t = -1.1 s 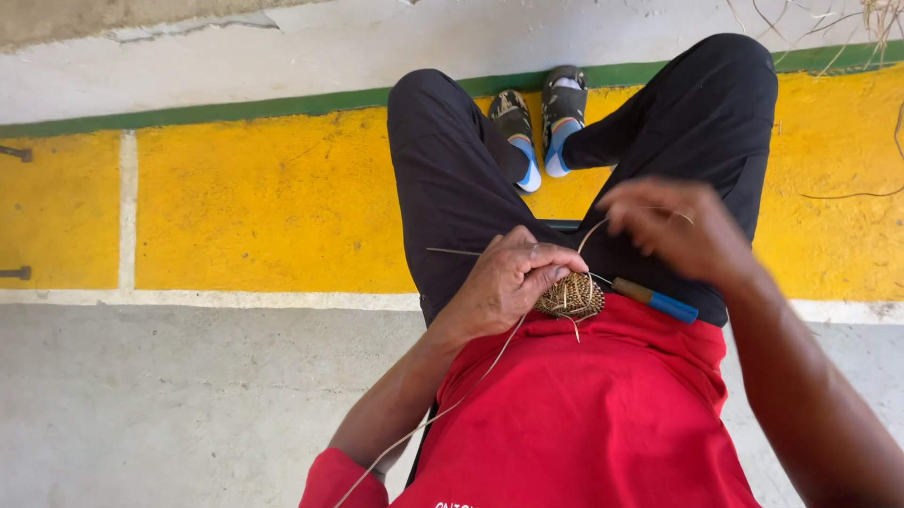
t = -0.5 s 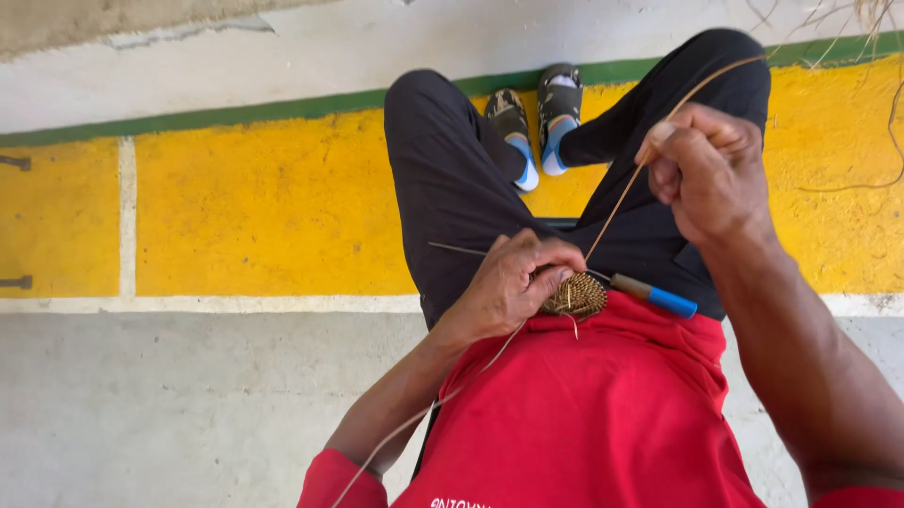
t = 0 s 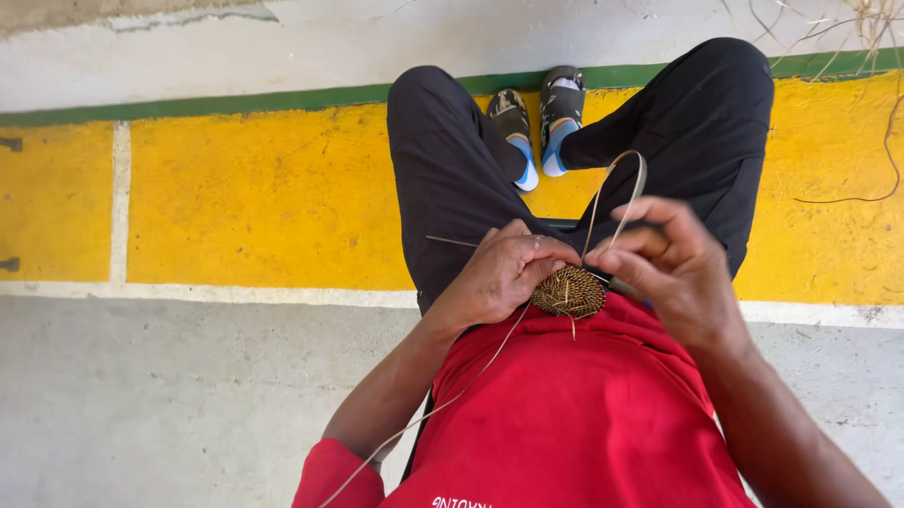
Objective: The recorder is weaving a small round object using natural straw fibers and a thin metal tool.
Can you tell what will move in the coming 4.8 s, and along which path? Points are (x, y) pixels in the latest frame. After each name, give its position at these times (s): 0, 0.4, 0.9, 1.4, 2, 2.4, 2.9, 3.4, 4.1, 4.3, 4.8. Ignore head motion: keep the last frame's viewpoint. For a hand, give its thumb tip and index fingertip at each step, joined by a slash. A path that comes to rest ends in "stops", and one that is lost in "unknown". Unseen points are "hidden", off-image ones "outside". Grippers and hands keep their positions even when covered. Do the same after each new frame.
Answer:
thin straw weaving strand: (631, 152) (637, 197) (638, 213) (611, 337) (638, 212) (630, 175) (671, 181) (632, 183) (632, 207) (623, 291) (582, 335)
right hand: (617, 256)/(625, 229) (588, 283)/(589, 272) (584, 279)/(585, 269) (598, 267)/(594, 257) (602, 244)/(587, 238) (644, 175)/(634, 192) (782, 216)/(743, 190) (602, 273)/(599, 263) (587, 276)/(588, 265) (593, 279)/(589, 265) (591, 257)/(588, 249)

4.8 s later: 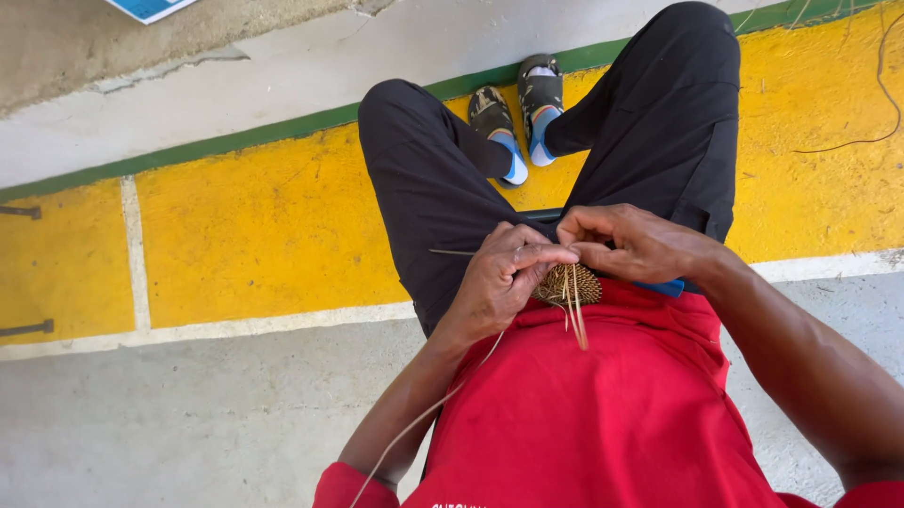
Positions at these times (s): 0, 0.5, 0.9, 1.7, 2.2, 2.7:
thin straw weaving strand: (581, 327) (599, 237) (618, 161) (603, 186) stops
left hand: (557, 267)/(574, 258) (558, 263)/(571, 257) (557, 259)/(563, 242) (555, 258)/(568, 250) stops
right hand: (578, 249)/(574, 241) (580, 228)/(580, 240) (633, 121)/(627, 160) (591, 260)/(589, 246) (592, 252)/(592, 245) (592, 251)/(593, 248)

